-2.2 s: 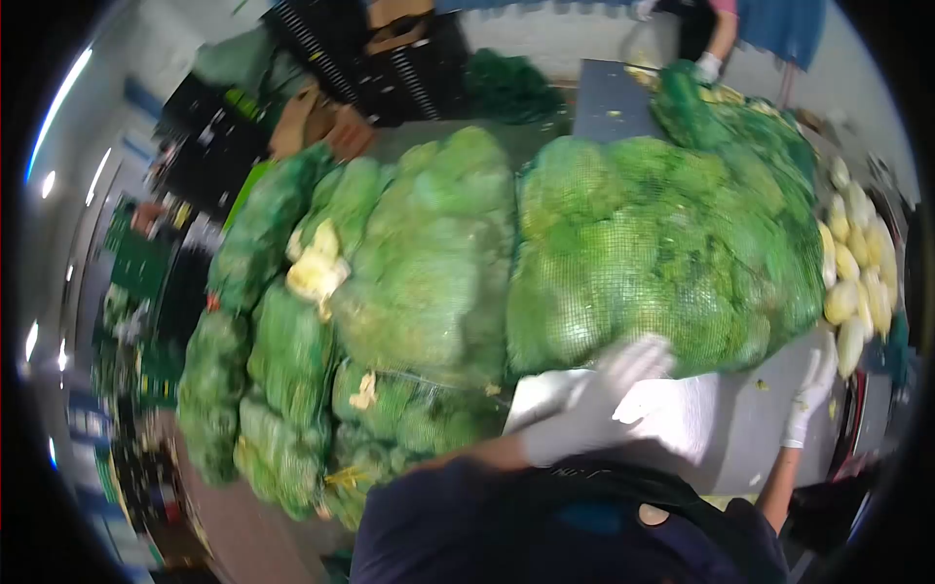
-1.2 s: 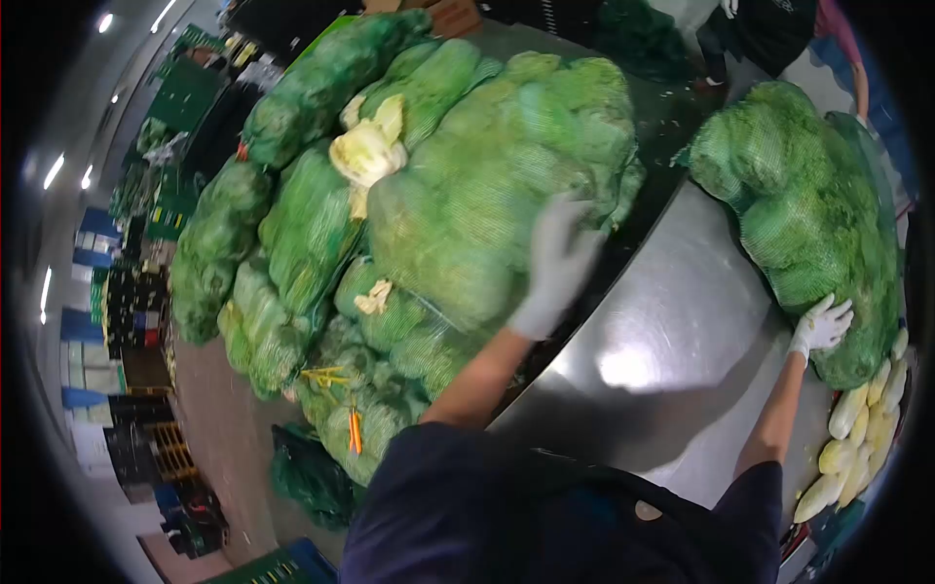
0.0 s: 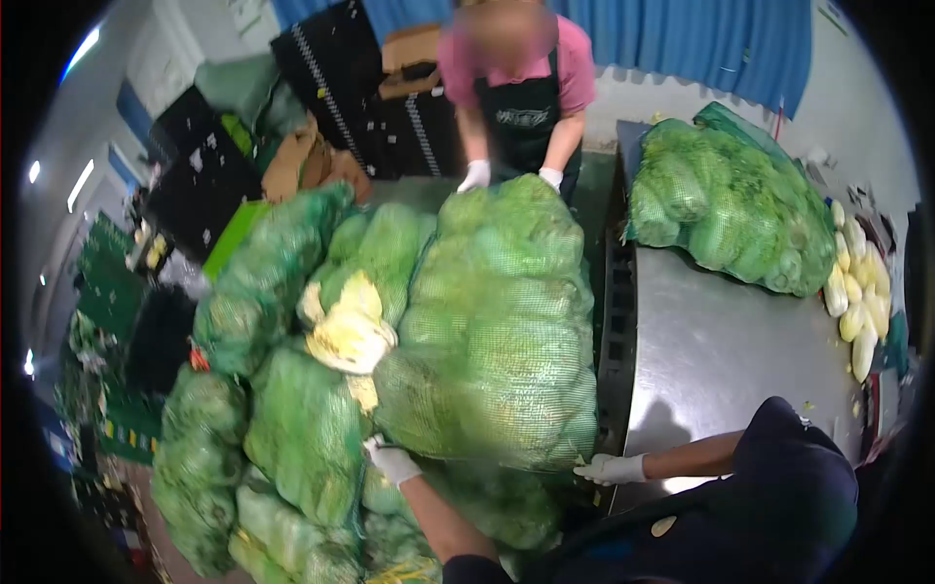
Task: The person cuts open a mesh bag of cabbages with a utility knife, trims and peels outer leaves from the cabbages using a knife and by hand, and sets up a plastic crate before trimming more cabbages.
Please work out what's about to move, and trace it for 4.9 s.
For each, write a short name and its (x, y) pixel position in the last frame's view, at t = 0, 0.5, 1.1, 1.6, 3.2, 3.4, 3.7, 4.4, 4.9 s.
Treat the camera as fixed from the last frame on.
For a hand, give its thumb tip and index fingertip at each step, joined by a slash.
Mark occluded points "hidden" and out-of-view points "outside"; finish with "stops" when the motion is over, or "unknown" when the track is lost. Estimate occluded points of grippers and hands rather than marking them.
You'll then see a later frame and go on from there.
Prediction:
green mesh bag of cabbages: (497, 321) (548, 303) (742, 356) stops
orange utility knife: outside outside outside outside (630, 562) (739, 523) (824, 463) (744, 305) (859, 353)
left hand: (367, 435)/(375, 427) (479, 488)/(492, 507) (741, 491)/(743, 473) (678, 557)/(670, 544) (645, 578)/(638, 579) (743, 549)/(736, 545) (802, 511)/(811, 489) (764, 419)/(735, 408) (760, 431)/(730, 416)
right hand: (572, 472)/(586, 483) (792, 366)/(794, 386) (854, 400)/(855, 398) (835, 452)/(831, 451) (832, 463)/(838, 459) (803, 497)/(801, 485) (816, 486)/(811, 479) (757, 315)/(746, 299) (869, 356)/(856, 350)

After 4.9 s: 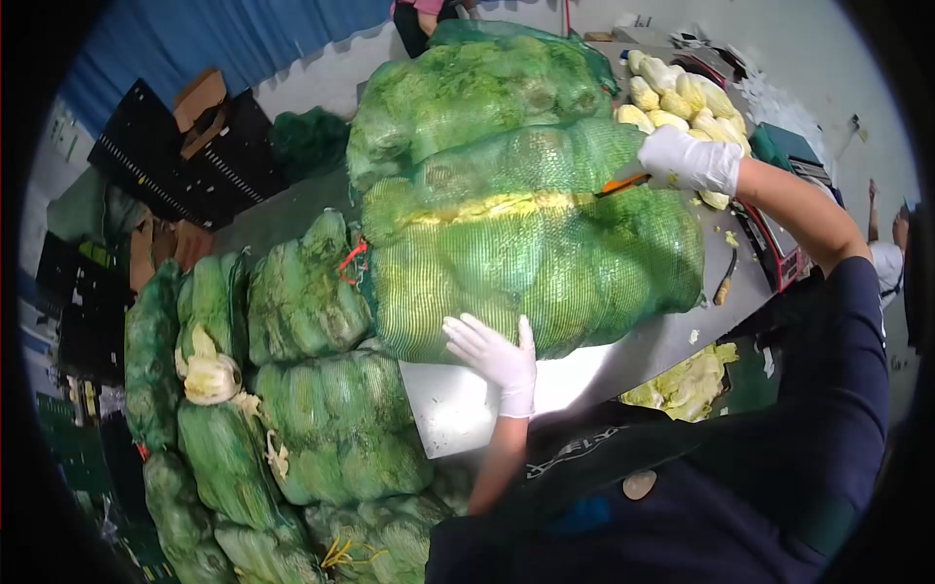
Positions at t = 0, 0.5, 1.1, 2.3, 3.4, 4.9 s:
green mesh bag of cabbages: (526, 241) (526, 241) (555, 234) (563, 251) (522, 271) (587, 247)
orange utility knife: (624, 184) (702, 195) (701, 194) (729, 206) (461, 202) hidden
left hand: (521, 317)/(462, 315) (505, 327)/(463, 318) (683, 241)/(664, 247) (635, 362)/(626, 342) (540, 403)/(533, 385) (758, 389)/(759, 377)
right hand: (644, 181)/(617, 182) (715, 196)/(697, 193) (718, 199)/(695, 192) (736, 222)/(729, 199) (483, 224)/(483, 200) (737, 247)/(722, 237)

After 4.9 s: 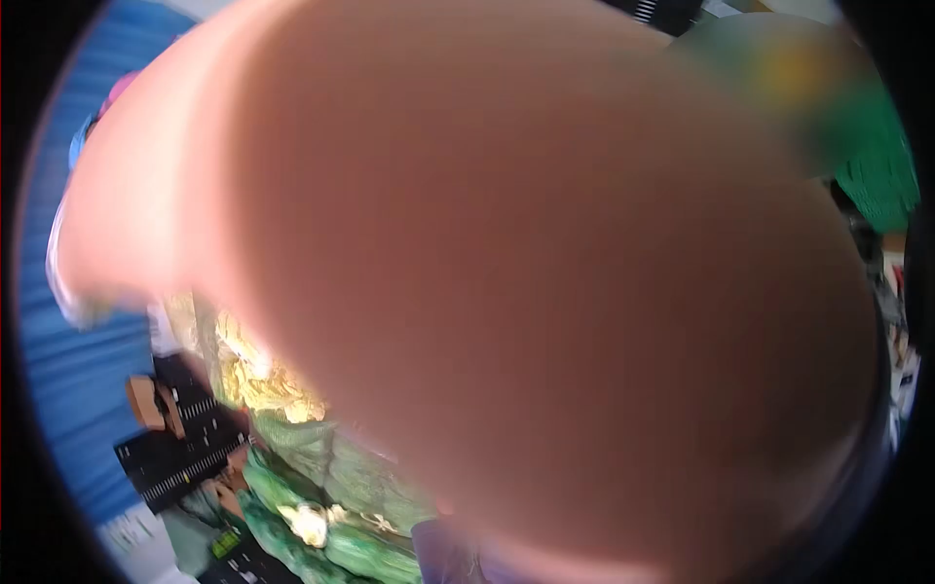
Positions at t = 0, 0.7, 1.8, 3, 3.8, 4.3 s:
curved knife with wooden handle: hidden (430, 98) (329, 187) (436, 61) (499, 62) (525, 64)
pale yellow napa cabbage: hidden (341, 224) (336, 228) (433, 117) (460, 119) (468, 129)
pale cabbage leaf: hidden hidden hidden hidden (489, 111) (495, 73)
left hand: (386, 316)/(355, 318) (427, 258)/(407, 252) (360, 265)/(310, 256) (446, 135)/(389, 98) (481, 139)/(440, 118) (479, 160)/(435, 110)
right hand: (231, 240)/(234, 234) (435, 109)/(447, 109) (367, 213)/(355, 206) (443, 106)/(441, 87) (475, 107)/(476, 74) (531, 80)/(536, 78)

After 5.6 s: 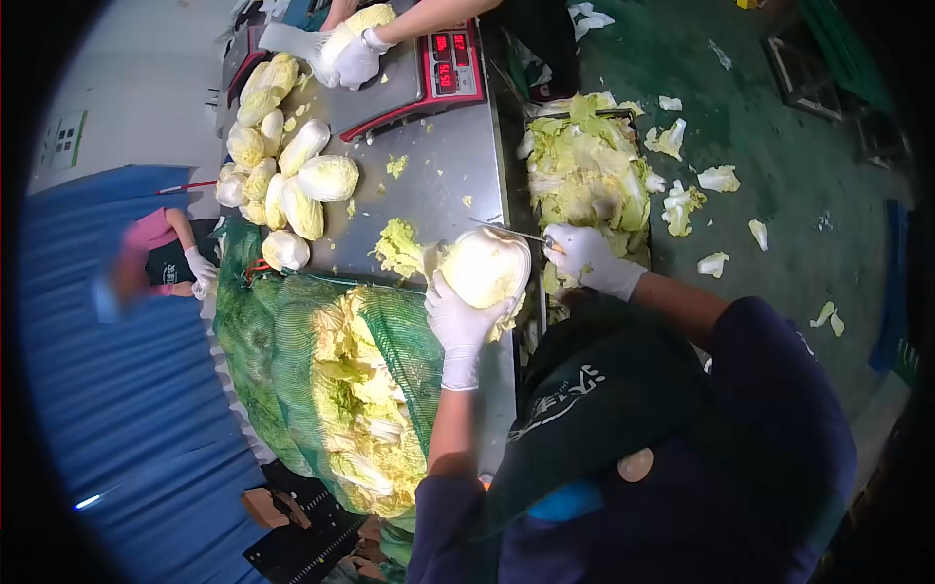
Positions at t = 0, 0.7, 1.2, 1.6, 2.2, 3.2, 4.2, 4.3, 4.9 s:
curved knife with wooden handle: (523, 235) hidden hidden (485, 205) hidden (437, 183) (534, 149) (536, 147) (505, 181)
pale yellow napa cabbage: (485, 270) (477, 259) (475, 259) (459, 235) (446, 265) (454, 238) (458, 266) (469, 254) (453, 248)
cabbage root end with leaf: hidden hidden hidden (459, 207) (504, 176) (476, 169) hidden hidden hidden
left hand: (507, 302)/(436, 272) (495, 291)/(429, 264) (491, 289)/(435, 269) (479, 270)/(413, 231) (422, 268)/(404, 246) (427, 260)/(405, 262) (450, 289)/(427, 275) (444, 283)/(439, 263) (414, 279)/(456, 247)
right hand: (547, 249)/(552, 241) (537, 257)/(536, 242) (523, 247)/(521, 233) (496, 218)/(467, 188) (539, 192)/(524, 167) (437, 220)/(451, 197) (538, 166)/(536, 139) (534, 173)/(535, 146) (488, 231)/(485, 220)

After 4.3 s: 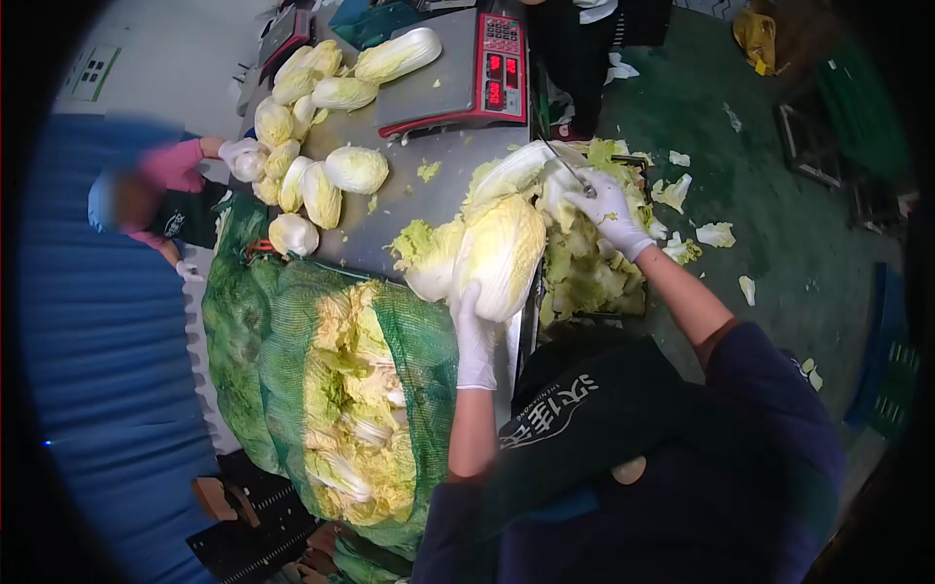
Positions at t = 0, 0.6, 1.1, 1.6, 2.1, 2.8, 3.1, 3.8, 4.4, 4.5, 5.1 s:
curved knife with wooden handle: (573, 172) (559, 189) (548, 240) (553, 257) (540, 225) (606, 184) (543, 231) (511, 269) (531, 240) (530, 238) (546, 243)
pale yellow napa cabbage: (500, 258) (484, 252) (460, 266) (473, 270) (479, 275) (470, 306) (482, 282) (466, 268) (487, 289) (491, 290) (502, 294)
left hand: (475, 282)/(466, 265) (442, 274)/(486, 252) (415, 298)/(423, 260) (439, 284)/(435, 250) (423, 300)/(439, 247) (428, 305)/(460, 274) (442, 314)/(438, 264) (417, 285)/(448, 247) (498, 314)/(466, 270) (507, 320)/(469, 271) (509, 325)/(483, 269)
right hand: (568, 195)/(571, 171) (537, 232)/(533, 223) (529, 280)/(518, 238) (541, 269)/(541, 251) (540, 269)/(526, 246) (595, 202)/(597, 189) (542, 284)/(515, 269) (517, 300)/(520, 259) (525, 285)/(510, 239) (534, 288)/(515, 241) (541, 292)/(521, 234)

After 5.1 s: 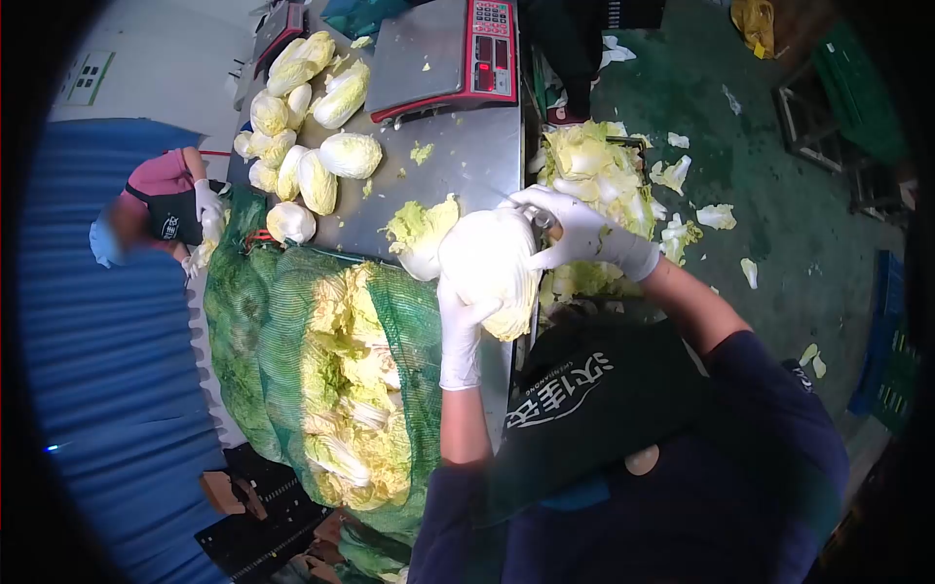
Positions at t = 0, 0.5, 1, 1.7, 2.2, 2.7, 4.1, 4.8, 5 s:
curved knife with wooden handle: (532, 215) (567, 169) (533, 233) (574, 193) (586, 223) (559, 224) (531, 188) (513, 205) (541, 172)
pale yellow napa cabbage: (489, 267) (470, 268) (457, 240) (499, 273) (508, 281) (501, 287) (493, 253) (493, 284) (493, 289)
pale cabbage leaf: (526, 263) (553, 251) hidden hidden hidden hidden hidden hidden hidden
left hand: (496, 298)/(472, 244) (454, 291)/(451, 247) (405, 309)/(409, 235) (471, 321)/(485, 264) (464, 322)/(487, 270) (460, 299)/(490, 267) (456, 285)/(465, 241) (502, 315)/(468, 267) (502, 322)/(464, 276)
right hand: (528, 264)/(507, 207) (558, 248)/(551, 206) (536, 236)/(509, 242) (566, 222)/(565, 186) (587, 264)/(576, 250) (563, 268)/(547, 246) (526, 254)/(502, 214) (520, 268)/(497, 222) (523, 248)/(523, 235)

